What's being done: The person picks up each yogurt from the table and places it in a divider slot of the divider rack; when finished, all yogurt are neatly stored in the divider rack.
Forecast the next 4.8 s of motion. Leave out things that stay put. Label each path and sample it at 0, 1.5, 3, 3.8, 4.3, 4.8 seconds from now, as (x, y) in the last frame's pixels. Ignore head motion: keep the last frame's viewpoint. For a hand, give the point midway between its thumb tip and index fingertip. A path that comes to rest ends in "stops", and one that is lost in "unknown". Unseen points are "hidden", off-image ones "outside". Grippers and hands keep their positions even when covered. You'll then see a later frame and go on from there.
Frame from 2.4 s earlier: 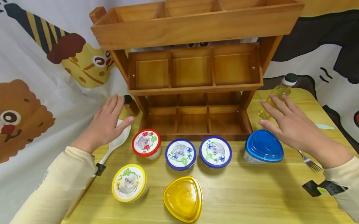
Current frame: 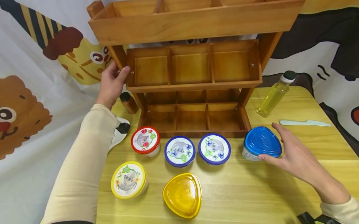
yogurt cup with blue triangular lid: (261, 144) (262, 144) (262, 126) (240, 110) (232, 108) (229, 110)
right hand: (268, 139) (268, 142) (268, 125) (245, 106) (238, 104) (234, 106)

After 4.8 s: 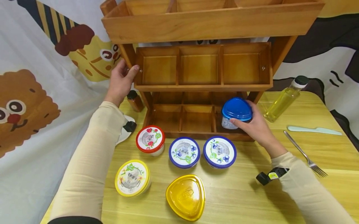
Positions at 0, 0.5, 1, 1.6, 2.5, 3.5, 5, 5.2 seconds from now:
right hand: (241, 109) (239, 110) (240, 109) (245, 107) (252, 123) (232, 151) (223, 153) (223, 153)

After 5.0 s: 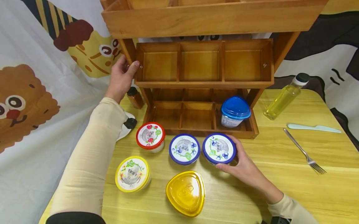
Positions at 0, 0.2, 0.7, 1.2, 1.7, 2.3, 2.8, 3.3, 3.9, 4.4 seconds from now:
round blue-rimmed blueberry yogurt cup: (219, 149) (219, 149) (220, 149) (223, 147) (227, 137) (219, 122) (209, 112) (202, 109) (199, 109) (196, 111)
right hand: (223, 150) (223, 150) (225, 150) (227, 147) (232, 137) (224, 122) (214, 112) (207, 108) (203, 109) (200, 109)

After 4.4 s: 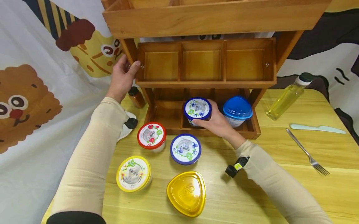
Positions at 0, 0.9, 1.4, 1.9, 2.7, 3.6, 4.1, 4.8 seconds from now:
right hand: (202, 109) (202, 110) (202, 106) (203, 109) (198, 148) (196, 182) (196, 187) (190, 192)

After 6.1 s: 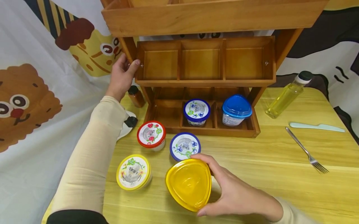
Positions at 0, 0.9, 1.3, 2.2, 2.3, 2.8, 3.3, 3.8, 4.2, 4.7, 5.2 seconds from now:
yogurt cup with yellow triangular lid: (190, 184) (194, 130) (184, 119) (169, 108) (168, 107) (165, 106) (162, 106) (160, 106) (159, 106) (159, 106) (161, 107)
right hand: (195, 183) (199, 132) (188, 119) (172, 107) (171, 106) (169, 103) (165, 103) (161, 104) (161, 104) (162, 103) (163, 101)

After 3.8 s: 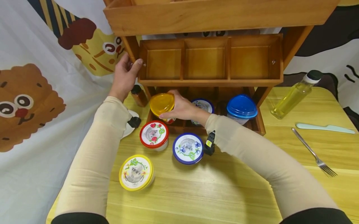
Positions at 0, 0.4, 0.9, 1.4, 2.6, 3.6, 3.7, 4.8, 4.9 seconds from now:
right hand: (164, 104) (164, 103) (165, 103) (165, 101) (179, 108) (196, 141) (198, 142) (194, 149) (193, 149)

